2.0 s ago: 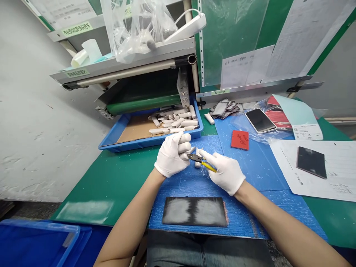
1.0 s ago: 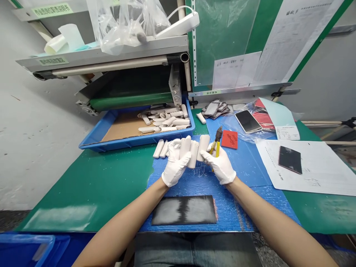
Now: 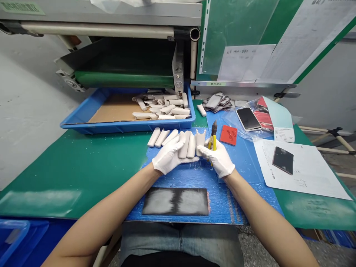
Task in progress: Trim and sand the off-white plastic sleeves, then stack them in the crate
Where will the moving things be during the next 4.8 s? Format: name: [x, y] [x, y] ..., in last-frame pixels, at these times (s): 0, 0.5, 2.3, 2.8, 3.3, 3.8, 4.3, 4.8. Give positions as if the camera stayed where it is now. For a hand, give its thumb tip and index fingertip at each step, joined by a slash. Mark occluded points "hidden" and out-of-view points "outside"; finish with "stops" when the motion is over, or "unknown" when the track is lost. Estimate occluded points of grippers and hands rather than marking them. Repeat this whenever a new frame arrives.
yellow-handled cutting pliers: [214, 136] [213, 137] [219, 149] [222, 150] [221, 144] [221, 146] [216, 148] [215, 161]
bunch of off-white plastic sleeves: [192, 145] [190, 145] [186, 152] [187, 153] [193, 150] [195, 150] [194, 154] [186, 157]
left hand: [188, 138]/[190, 134] [195, 148]/[191, 138] unknown
right hand: [198, 147]/[207, 145] [196, 149]/[204, 144] [199, 158]/[200, 147] [201, 159]/[202, 147] [201, 154]/[203, 144] [201, 155]/[203, 145] [199, 158]/[201, 144] [200, 159]/[198, 151]

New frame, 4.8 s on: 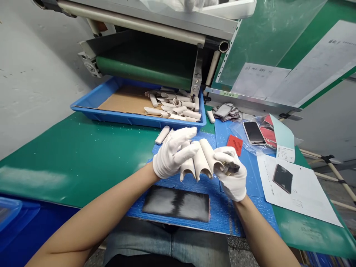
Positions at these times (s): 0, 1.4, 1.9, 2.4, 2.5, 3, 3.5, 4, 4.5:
yellow-handled cutting pliers: [229, 168] [227, 142] [230, 141] [229, 141] [227, 141] [196, 156] [196, 157] [196, 160] [196, 160]
bunch of off-white plastic sleeves: [199, 160] [200, 148] stops
bunch of off-white plastic sleeves: hidden hidden hidden [179, 103] [178, 103] [178, 147] [179, 148] [181, 146] [182, 147]
right hand: [212, 165]/[214, 156] [220, 142]/[218, 145] [221, 149]/[220, 145] [221, 152]/[219, 145] [220, 149]/[218, 143] [202, 161]/[199, 142] [203, 161]/[199, 142] [202, 164]/[198, 145] [206, 166]/[199, 148]

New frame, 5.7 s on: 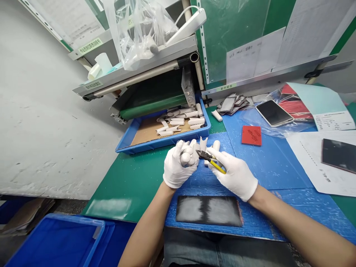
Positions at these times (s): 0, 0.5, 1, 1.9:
yellow-handled cutting pliers: [211, 160] [218, 155] [227, 149] [217, 154]
bunch of off-white plastic sleeves: [187, 156] [205, 169] [204, 159] [197, 154]
left hand: [194, 156]/[181, 143] [217, 173]/[211, 169] [206, 168]/[210, 148] [203, 157]/[202, 146]

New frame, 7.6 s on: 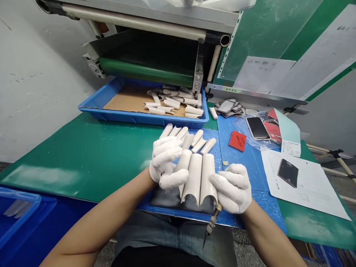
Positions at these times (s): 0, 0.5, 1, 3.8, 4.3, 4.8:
yellow-handled cutting pliers: [214, 218] [215, 209] [212, 147] [237, 135] [236, 134] [214, 144]
bunch of off-white plastic sleeves: [194, 177] [193, 172] [199, 144] [214, 155] stops
bunch of off-white plastic sleeves: hidden hidden hidden [171, 105] [178, 118] [190, 140]
right hand: [216, 186]/[217, 194] [214, 181]/[213, 185] [202, 150]/[204, 151] [230, 137]/[227, 136] [230, 139]/[227, 136] [218, 149]/[218, 131]

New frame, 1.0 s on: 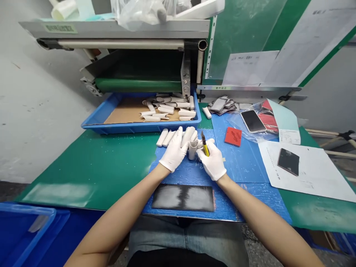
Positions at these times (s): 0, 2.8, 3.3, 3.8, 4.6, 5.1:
yellow-handled cutting pliers: [205, 146] [229, 131] [228, 130] [207, 142] [199, 150] [197, 153]
bunch of off-white plastic sleeves: [192, 145] [207, 154] stops
bunch of off-white plastic sleeves: hidden [165, 111] [171, 122] [182, 141] [183, 146] [180, 144]
right hand: [196, 149]/[199, 150] [222, 133]/[220, 133] [222, 135]/[220, 133] [211, 147]/[209, 130] [207, 154]/[200, 137] [204, 155]/[196, 139]

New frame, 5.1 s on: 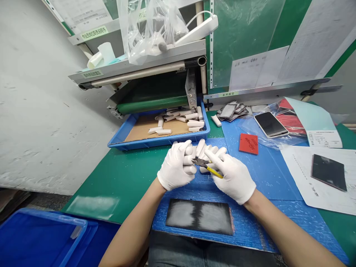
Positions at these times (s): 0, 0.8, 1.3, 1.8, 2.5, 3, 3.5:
yellow-handled cutting pliers: [207, 166] [207, 169] [212, 162] [213, 165] [223, 158] [222, 157] [226, 156]
bunch of off-white plastic sleeves: [189, 158] [184, 155] [189, 167] [196, 162] [207, 160] [195, 151] [203, 158]
left hand: [189, 167]/[191, 142] [188, 161]/[183, 138] [205, 174]/[193, 165] [216, 198]/[199, 156] [211, 168]/[207, 155] [200, 156]/[194, 150] [205, 165]/[202, 156]
right hand: [214, 168]/[204, 151] [211, 172]/[202, 158] [201, 169]/[205, 180] [199, 173]/[205, 175] [209, 167]/[212, 166] [207, 162]/[214, 162] [215, 157]/[217, 160]

